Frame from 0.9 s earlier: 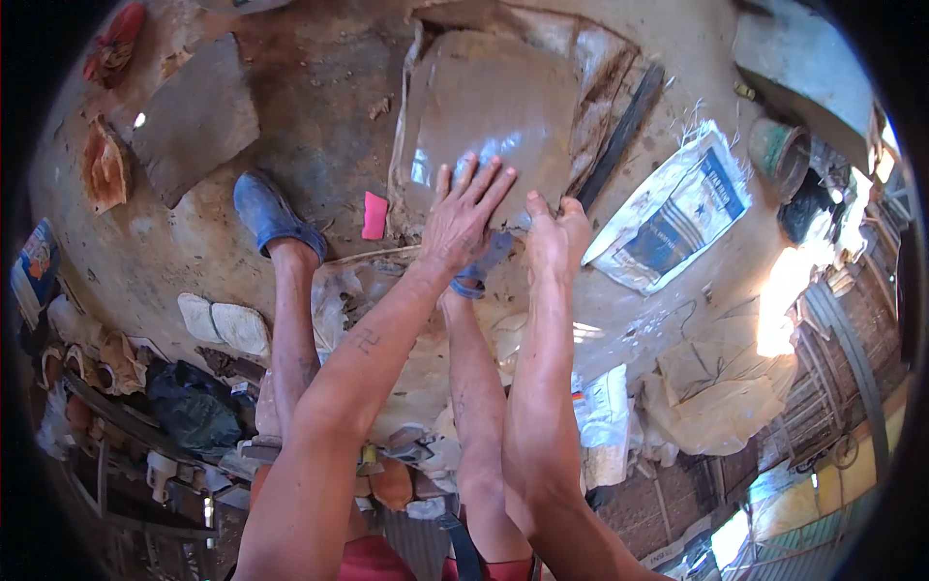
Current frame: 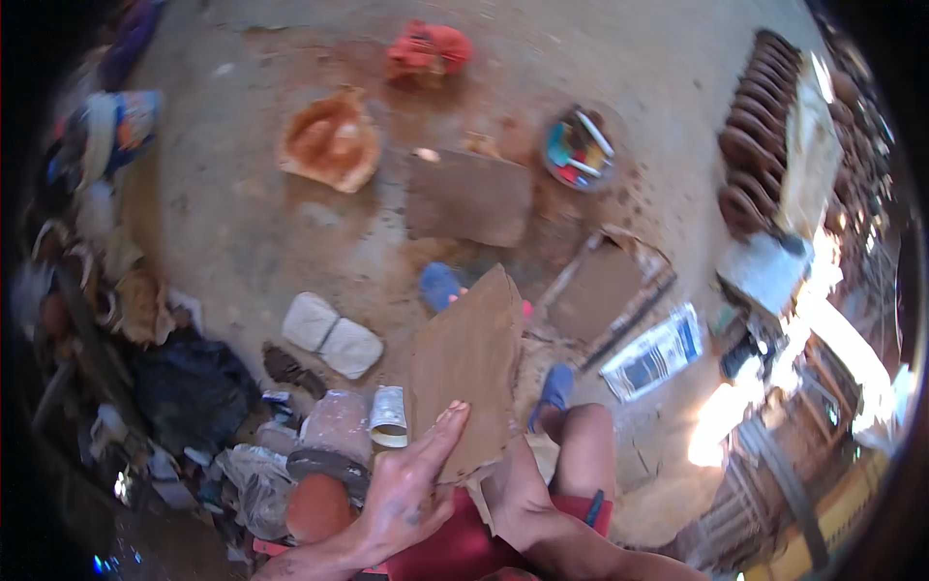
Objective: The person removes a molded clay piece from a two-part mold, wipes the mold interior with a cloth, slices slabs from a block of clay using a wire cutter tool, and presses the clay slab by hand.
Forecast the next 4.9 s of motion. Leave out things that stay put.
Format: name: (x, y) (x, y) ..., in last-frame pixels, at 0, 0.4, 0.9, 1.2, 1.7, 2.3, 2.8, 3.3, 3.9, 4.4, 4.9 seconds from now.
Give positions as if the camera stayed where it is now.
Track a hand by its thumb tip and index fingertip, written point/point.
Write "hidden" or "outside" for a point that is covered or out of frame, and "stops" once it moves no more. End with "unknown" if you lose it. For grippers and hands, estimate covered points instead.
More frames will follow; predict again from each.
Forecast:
rectangular brown clay slab: (464, 375) (135, 356) (226, 219) (296, 161) (323, 142) (329, 142) (328, 146) (326, 172) (321, 191) stops
left hand: (440, 485)/(459, 408) (92, 416)/(90, 379) (188, 223)/(201, 219) (265, 148)/(276, 146) (297, 126)/(302, 124) (296, 126)/(296, 105) (290, 133)/(293, 123) (285, 163)/(288, 160) (198, 294)/(200, 286) (155, 300)/(150, 282) (277, 181)/(272, 162)
right hand: (541, 336)/(530, 325) (228, 256)/(242, 238) (261, 203)/(281, 196) (327, 179)/(344, 175) (351, 158)/(368, 157) (354, 161)/(376, 161) (358, 157)/(377, 157) (357, 178)/(382, 171) (356, 195)/(381, 189) stops

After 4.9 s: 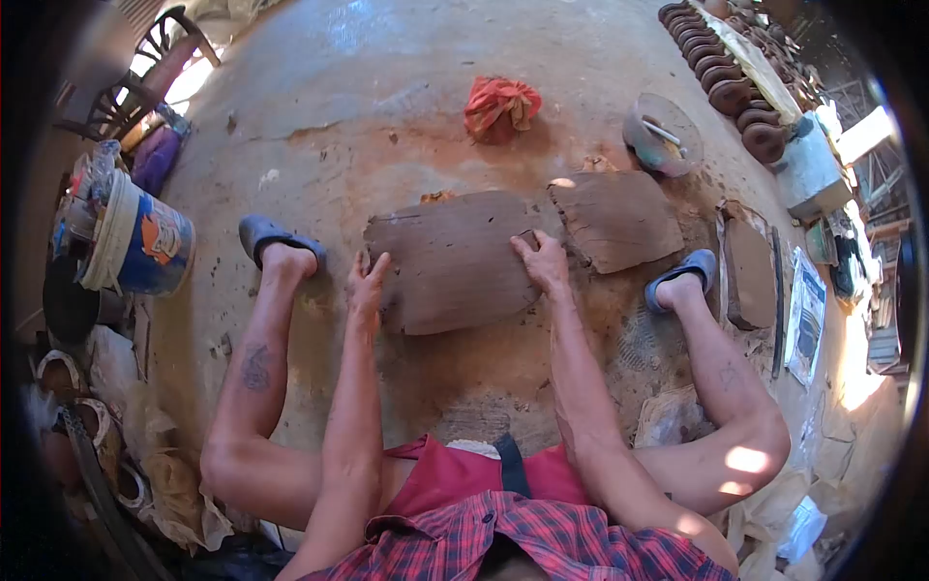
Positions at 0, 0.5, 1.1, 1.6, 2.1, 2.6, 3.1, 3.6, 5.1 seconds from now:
rectangular brown clay slab: (453, 261) (451, 272) (453, 281) (454, 283) (447, 278) (442, 274) (443, 277) (447, 278) (453, 283)
left hand: (386, 254)/(366, 248) (399, 272)/(390, 266) (402, 286)/(398, 272) (404, 286)/(394, 270) (397, 271)/(397, 260) (398, 270)/(389, 256) (397, 276)/(387, 262) (396, 269)/(390, 255) (415, 227)/(448, 232)
right hand: (510, 240)/(526, 235) (513, 246)/(529, 240) (502, 245)/(513, 223) (485, 225)/(512, 195) (422, 241)/(428, 193) (417, 227)/(422, 194) (400, 184)/(406, 152) (410, 235)/(420, 200) (506, 233)/(515, 197)

